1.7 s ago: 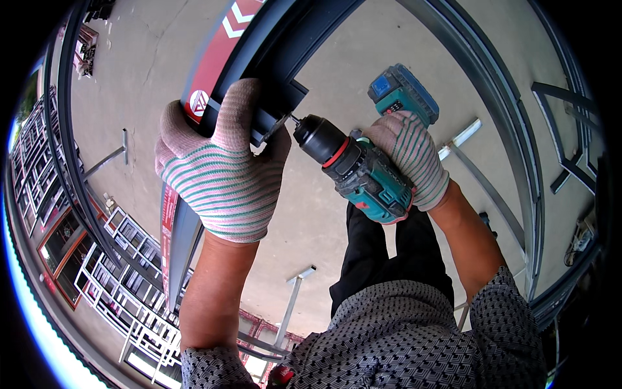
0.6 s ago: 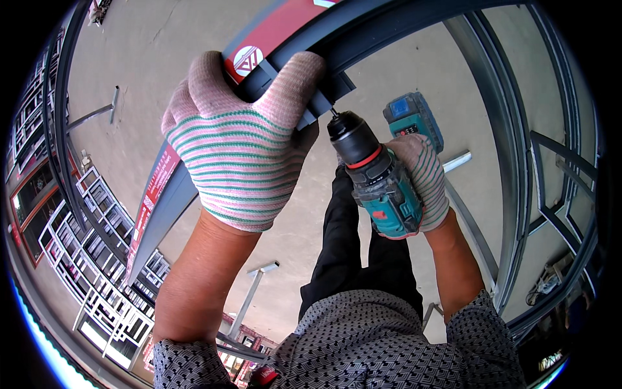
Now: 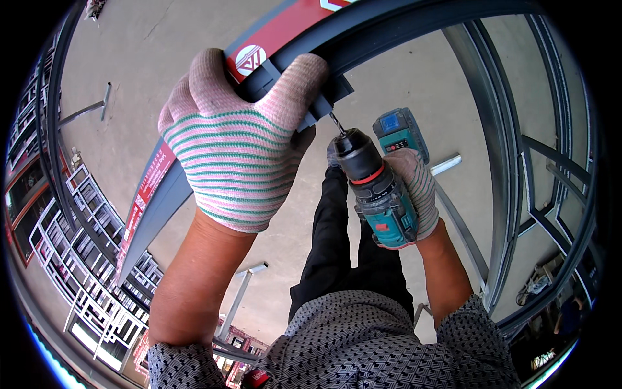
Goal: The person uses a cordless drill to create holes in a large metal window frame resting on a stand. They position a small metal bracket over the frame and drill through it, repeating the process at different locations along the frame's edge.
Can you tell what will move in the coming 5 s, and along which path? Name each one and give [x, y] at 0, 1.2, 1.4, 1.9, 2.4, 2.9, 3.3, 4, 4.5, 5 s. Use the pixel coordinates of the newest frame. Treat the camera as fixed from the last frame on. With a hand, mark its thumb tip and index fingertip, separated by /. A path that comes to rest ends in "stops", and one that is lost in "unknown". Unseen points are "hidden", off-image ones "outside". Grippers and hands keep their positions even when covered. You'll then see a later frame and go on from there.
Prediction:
teal cordless drill: [381, 194] [412, 285] [415, 296] [398, 315] [377, 313] [353, 310] [336, 308] [343, 313] [336, 351] [329, 376]
small metal bracket: [313, 105] [303, 73] [304, 65] [338, 109] [266, 188] [259, 188] [265, 181] [329, 166] stops
left hand: [288, 116]/[303, 60] [287, 110]/[311, 51] [283, 106]/[305, 46] [333, 168]/[362, 135] [276, 224]/[258, 195] [267, 213]/[249, 190] [274, 208]/[255, 185] [323, 268]/[318, 251] [359, 364]/[359, 358] outside
right hand: [367, 194]/[377, 166] [383, 275]/[396, 266] [387, 287]/[391, 284] [380, 313]/[392, 296] [358, 318]/[371, 302] [331, 310]/[342, 304] [316, 309]/[325, 303] [330, 314]/[335, 304] [353, 339]/[349, 333] [358, 356]/[360, 352]

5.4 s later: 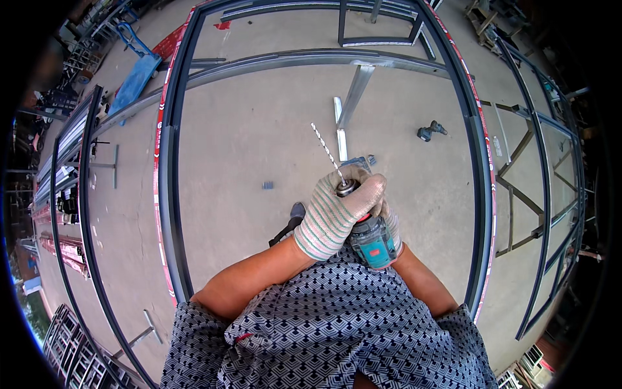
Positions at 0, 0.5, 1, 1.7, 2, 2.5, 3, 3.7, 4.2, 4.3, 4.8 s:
teal cordless drill: [367, 233] [366, 228] [362, 224] [359, 225] [355, 226] [351, 227] [351, 224] [351, 220] [353, 218] [352, 217] [352, 222]
left hand: [378, 181]/[374, 191] [357, 153]/[373, 183] [326, 135]/[363, 177] [325, 136]/[353, 176] [323, 137]/[344, 176] [321, 138]/[335, 176] [322, 138]/[336, 173] [322, 131]/[339, 167] [354, 161]/[357, 157] [353, 159]/[357, 157] [355, 162]/[367, 161]
right hand: [347, 215]/[350, 196] [368, 195]/[353, 182] [363, 190]/[354, 192] [359, 193]/[349, 190] [340, 219]/[344, 196] [343, 211]/[345, 198] [351, 193]/[338, 198] [359, 186]/[341, 189] [355, 185]/[343, 185] [352, 186]/[343, 181] [346, 200]/[339, 187]

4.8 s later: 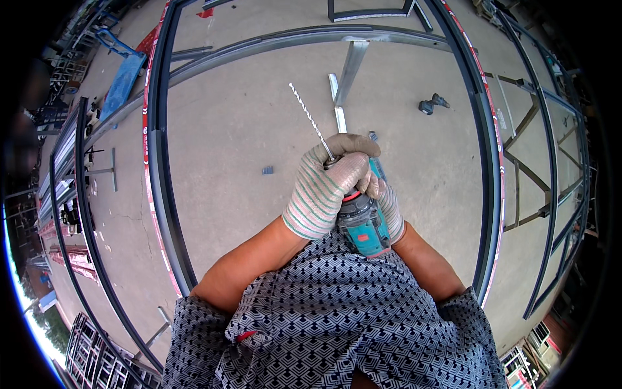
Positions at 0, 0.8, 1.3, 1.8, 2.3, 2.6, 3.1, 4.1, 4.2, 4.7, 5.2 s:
teal cordless drill: [361, 216] [354, 197] [339, 208] [363, 189] [369, 178] [366, 156] [362, 197] [349, 265] [328, 278] [323, 227] [333, 211]
left hand: [363, 156]/[375, 153] [328, 152]/[323, 128] [303, 204]/[308, 188] [353, 167]/[346, 156] [368, 133]/[367, 123] [383, 101]/[372, 95] [319, 198]/[327, 169] [303, 238]/[308, 222] [300, 243]/[303, 230] [309, 192]/[318, 174] [317, 177]/[326, 181]
right hand: [352, 189]/[343, 175] [345, 198]/[346, 171] [350, 204]/[349, 190] [370, 172]/[352, 170] [385, 153]/[366, 145] [382, 140]/[363, 130] [371, 183]/[361, 177] [359, 262]/[360, 225] [350, 270]/[354, 232] [337, 232]/[342, 203] [344, 217]/[345, 193]

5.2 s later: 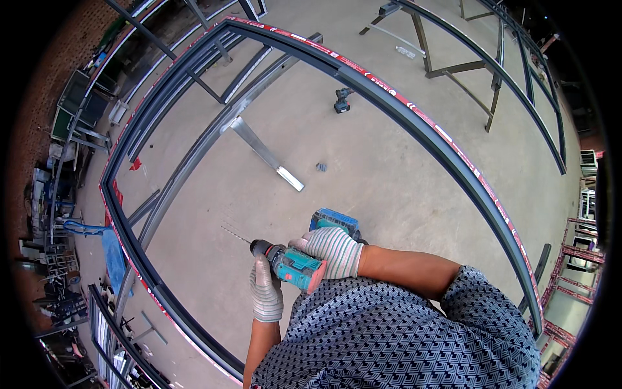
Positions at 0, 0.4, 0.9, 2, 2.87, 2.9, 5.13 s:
teal cordless drill: [294, 265] [305, 258] [327, 245] [331, 223] [315, 216] stops
left hand: [259, 255]/[276, 249] [283, 237]/[291, 243] [310, 232]/[313, 240] [196, 304]/[180, 304] [173, 340]/[163, 353] [173, 341]/[163, 353] unknown
right hand: [307, 264]/[296, 246] [320, 261]/[307, 241] [346, 259]/[328, 232] [339, 234]/[341, 218] [321, 225]/[325, 215] [321, 225]/[325, 215] [432, 154]/[445, 132]

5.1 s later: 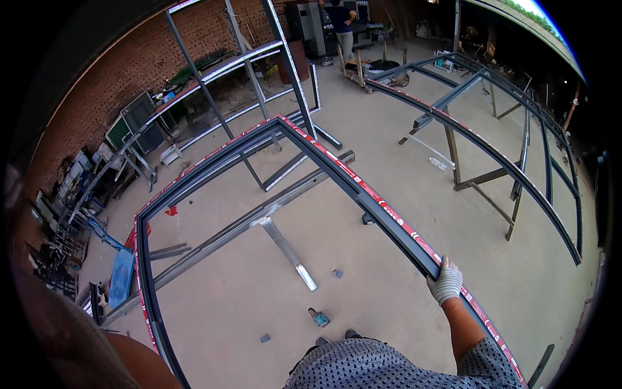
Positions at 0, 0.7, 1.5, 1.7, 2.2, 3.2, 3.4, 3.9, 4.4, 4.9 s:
red and white cigarette pack: hidden hidden outside outside hidden hidden hidden [288, 332] [329, 330] [322, 337]
left hand: outside/[78, 318] [110, 373]/[82, 337] [235, 364]/[235, 369] [260, 378]/[263, 382] [249, 381]/[256, 384] [260, 353]/[260, 356] [246, 341]/[252, 345] [256, 331]/[280, 325] [322, 330]/[322, 323] [311, 335]/[314, 333]
right hand: [431, 278]/[446, 257] [438, 274]/[453, 254] [379, 292]/[379, 280] [311, 325]/[310, 322] outside outside outside [287, 325]/[294, 321] [337, 334]/[342, 309] [340, 335]/[337, 318]

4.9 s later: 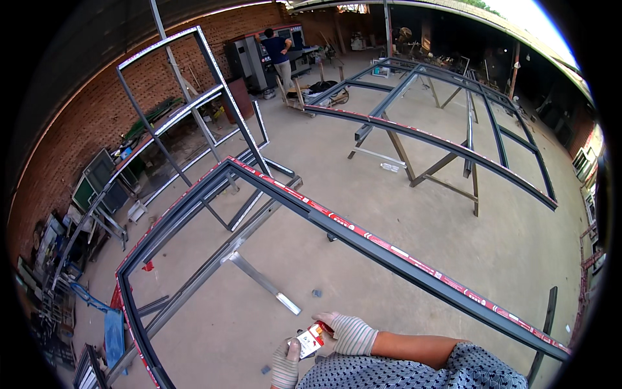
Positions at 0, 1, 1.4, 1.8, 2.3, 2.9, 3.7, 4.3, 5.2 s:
cigarette: hidden hidden hidden hidden [334, 344] [343, 332] [348, 380] outside outside
left hand: [298, 342]/[302, 341] [286, 344]/[300, 343] [287, 347]/[301, 350] [291, 348]/[303, 355] [288, 349]/[308, 345] [283, 349]/[303, 345] [288, 351]/[305, 349] [302, 345]/[308, 338] [298, 341]/[303, 338]
right hand: [324, 335]/[317, 320] [326, 348]/[324, 341] [326, 350]/[326, 343] [328, 348]/[325, 341] [337, 343]/[338, 335] [343, 329]/[347, 317] [384, 381]/[357, 388] [308, 347]/[312, 315] outside

